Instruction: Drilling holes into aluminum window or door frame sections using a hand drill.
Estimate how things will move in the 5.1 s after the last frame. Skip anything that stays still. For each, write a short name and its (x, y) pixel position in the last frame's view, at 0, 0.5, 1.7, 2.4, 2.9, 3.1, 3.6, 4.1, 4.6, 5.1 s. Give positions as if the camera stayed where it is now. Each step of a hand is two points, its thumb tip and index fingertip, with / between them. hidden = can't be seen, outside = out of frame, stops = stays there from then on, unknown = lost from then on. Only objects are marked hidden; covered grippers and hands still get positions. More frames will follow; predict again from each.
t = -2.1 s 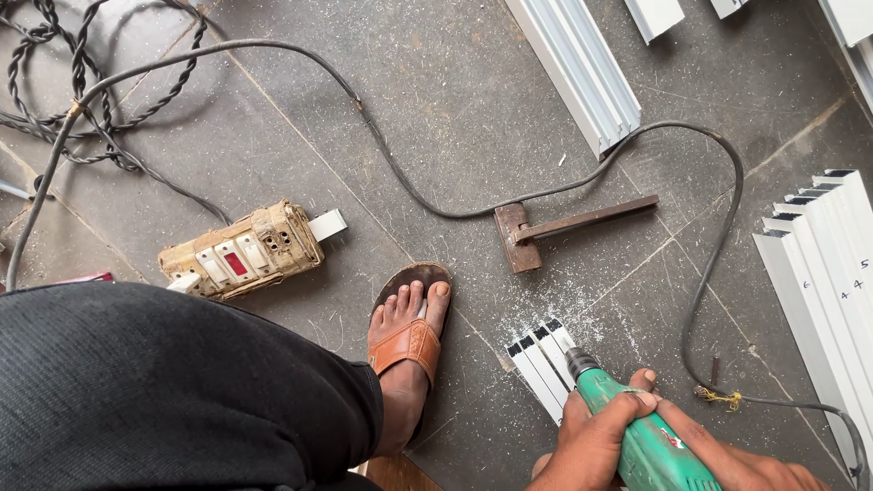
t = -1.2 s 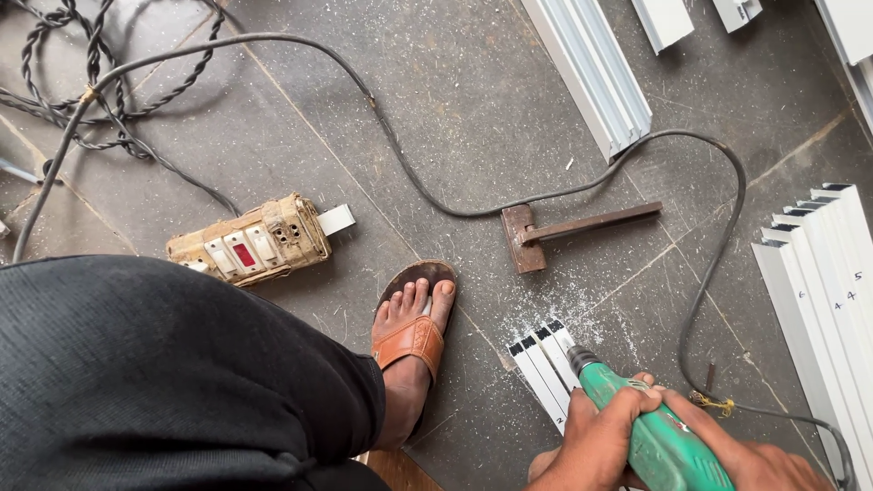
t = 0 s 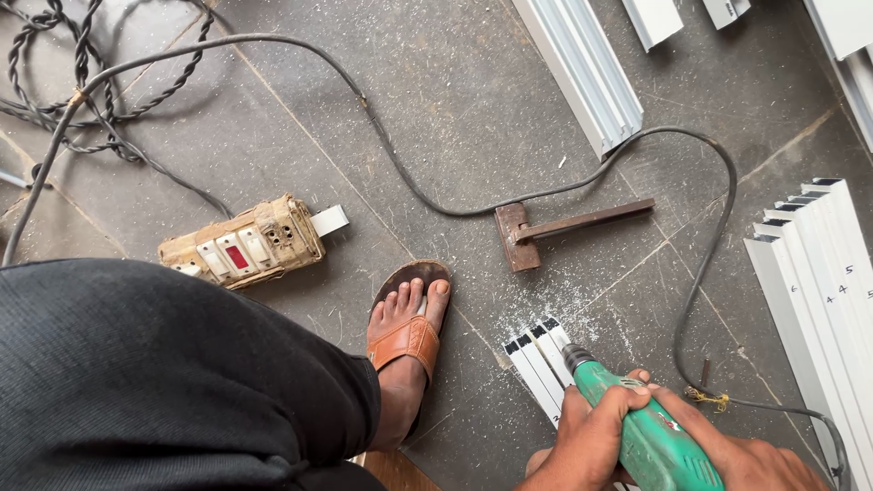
green corded electric drill: (644, 428) (644, 428) (645, 425) (646, 422) (650, 423) (653, 418) (643, 413) (631, 406) (637, 375) (620, 373)
left hand: (638, 390)/(627, 384) (638, 388)/(626, 382) (637, 389)/(609, 382) (636, 385)/(613, 376) (641, 386)/(616, 376) (644, 382)/(620, 374) (635, 378)/(609, 374) (628, 375)/(601, 374) (627, 439)/(607, 426) (593, 423)/(589, 368)
right hand: (677, 474)/(674, 383) (676, 473)/(672, 384) (676, 479)/(673, 376) (680, 476)/(678, 374) (686, 478)/(679, 374) (686, 482)/(675, 369) (684, 482)/(662, 368) (705, 466)/(654, 360) (674, 433)/(651, 340) (676, 438)/(646, 338)

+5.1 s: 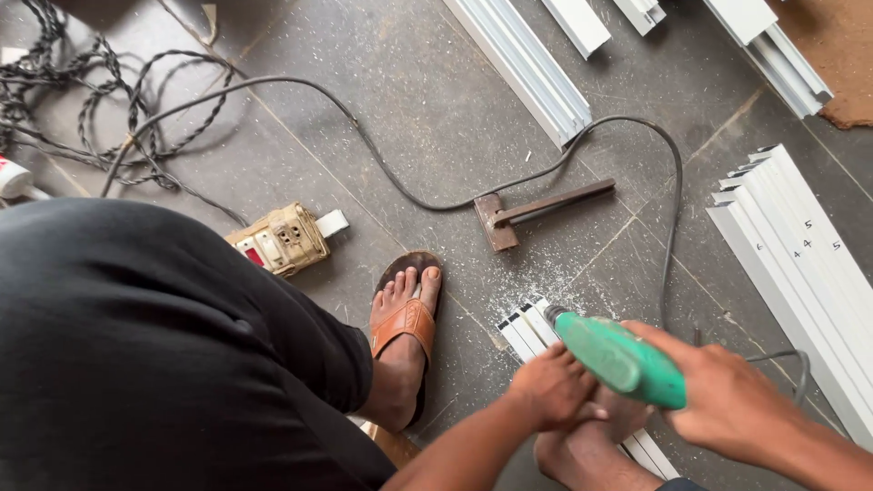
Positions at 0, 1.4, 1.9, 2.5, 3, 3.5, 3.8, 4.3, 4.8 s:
green corded electric drill: (615, 357) (676, 347) (651, 377) (655, 390) (648, 393) (659, 412) (659, 409) (649, 403) (650, 400)
left hand: (608, 417)/(599, 367) (535, 309)/(513, 272) unknown
right hand: (674, 408)/(634, 323) (700, 420)/(697, 317) (702, 435)/(662, 340) (717, 456)/(674, 357) (704, 460)/(661, 355) (708, 470)/(683, 371) (702, 470)/(675, 363) (698, 466)/(664, 358) (703, 460)/(665, 356)

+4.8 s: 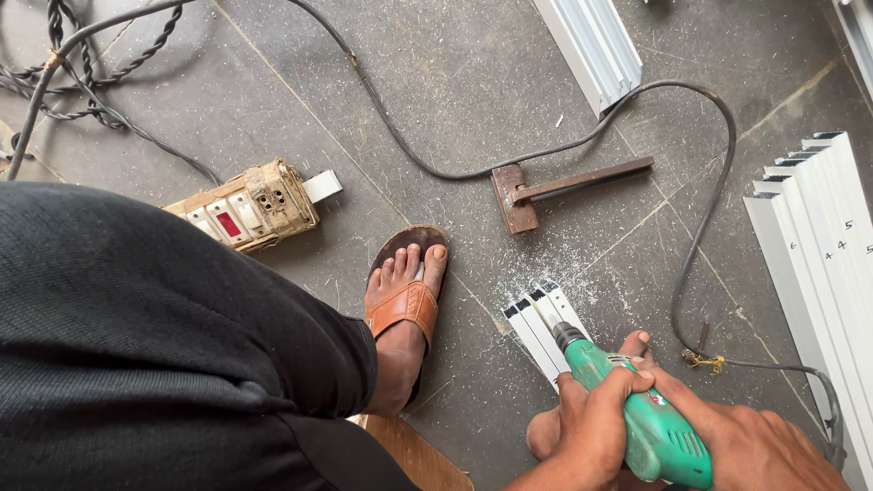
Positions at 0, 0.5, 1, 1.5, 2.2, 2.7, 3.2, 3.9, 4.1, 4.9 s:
left hand: (639, 373)/(617, 368) (638, 373)/(603, 374) (638, 372)/(602, 374) (639, 372)/(604, 375) (626, 367)/(597, 366) (636, 365)/(601, 370) stops
right hand: (682, 473)/(660, 359) (681, 475)/(658, 356) (682, 474)/(655, 353) (683, 472)/(659, 355) (682, 448)/(644, 342) (689, 465)/(650, 349) stops

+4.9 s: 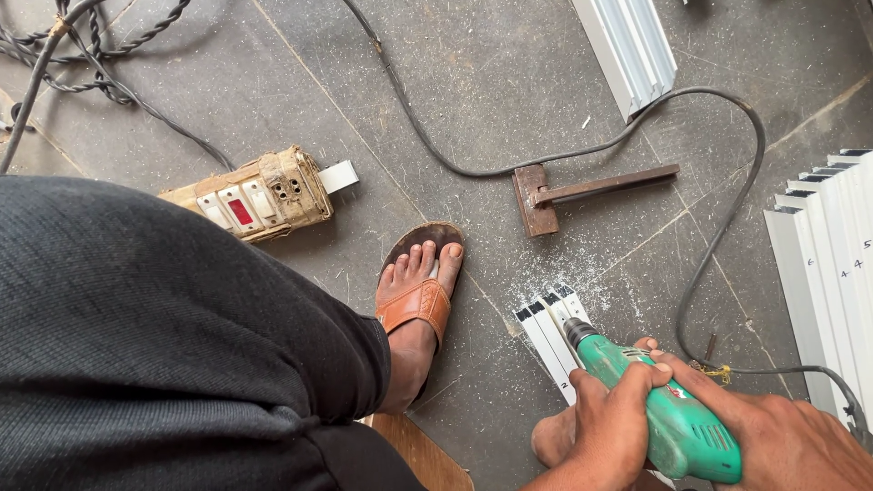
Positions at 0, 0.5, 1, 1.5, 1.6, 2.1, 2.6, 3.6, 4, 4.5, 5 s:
green corded electric drill: (659, 404) (658, 403) (658, 403) (656, 400) (656, 400) (656, 401) (656, 400) (653, 399) (651, 401) (640, 396) (645, 414)
left hand: (658, 366)/(613, 372) (658, 366)/(613, 370) (657, 366)/(612, 372) (654, 365)/(603, 369) (654, 364)/(608, 368) (654, 365)/(606, 365) (654, 364)/(608, 366) (652, 362)/(608, 365) (648, 362)/(611, 365) (637, 367)/(608, 369) (643, 382)/(607, 379)
right hand: (692, 476)/(664, 354) (692, 471)/(664, 353) (692, 470)/(665, 349) (685, 472)/(664, 355) (683, 473)/(663, 355) (683, 477)/(663, 354) (681, 473)/(664, 354) (680, 476)/(653, 350) (698, 474)/(651, 347) (698, 450)/(646, 346) (672, 489)/(648, 364)

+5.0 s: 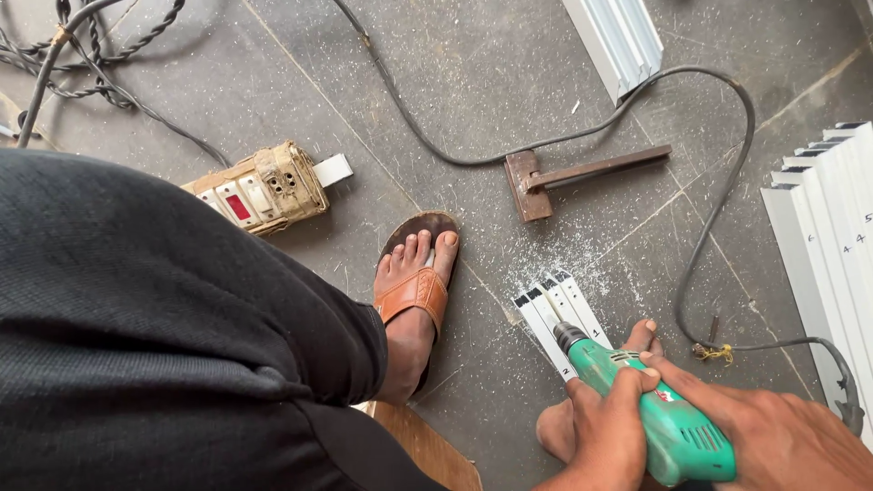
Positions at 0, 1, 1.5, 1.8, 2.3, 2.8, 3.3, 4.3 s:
left hand: (646, 373)/(611, 371) (644, 373)/(610, 379) (645, 374)/(602, 381) (649, 375)/(602, 382) (648, 372)/(593, 382) (647, 373)/(592, 382) (646, 375)/(590, 383) (631, 370)/(602, 370)
right hand: (678, 478)/(652, 354) (677, 482)/(648, 355) (678, 481)/(657, 358) (683, 484)/(660, 360) (686, 485)/(652, 354) (688, 485)/(650, 357) (687, 480)/(648, 355) (706, 442)/(645, 356)

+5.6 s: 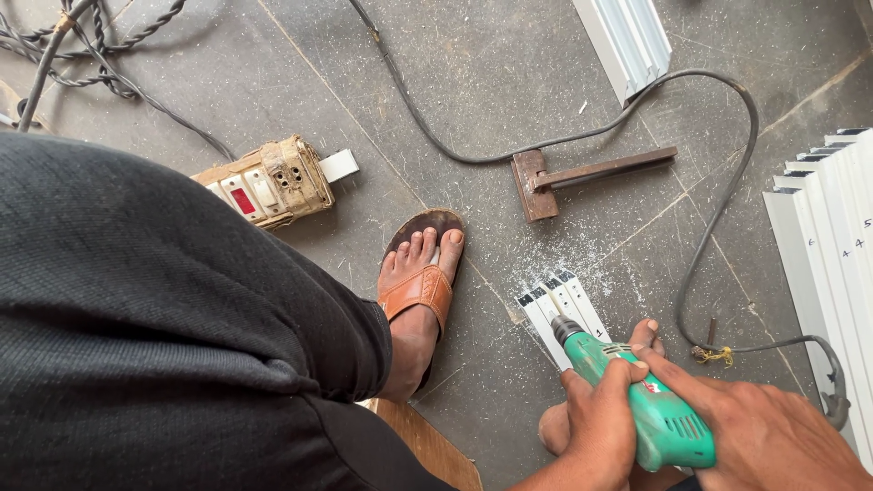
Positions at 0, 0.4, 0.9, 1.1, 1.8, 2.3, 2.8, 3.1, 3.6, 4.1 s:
green corded electric drill: (637, 396) (634, 392) (639, 391) (638, 393) (647, 393) (645, 391) (644, 390) (650, 393) stops
left hand: (636, 366)/(595, 373) (629, 365)/(601, 366) (635, 363)/(596, 371) (633, 362)/(592, 371) (642, 362)/(594, 370) (638, 361)/(595, 368) (637, 361)/(597, 369) (641, 360)/(609, 361) stops
right hand: (710, 459)/(645, 350) (704, 447)/(642, 349) (707, 460)/(644, 346) (713, 454)/(643, 345) (688, 468)/(644, 339) (690, 475)/(641, 338) (695, 466)/(643, 337) (689, 465)/(645, 338) stops

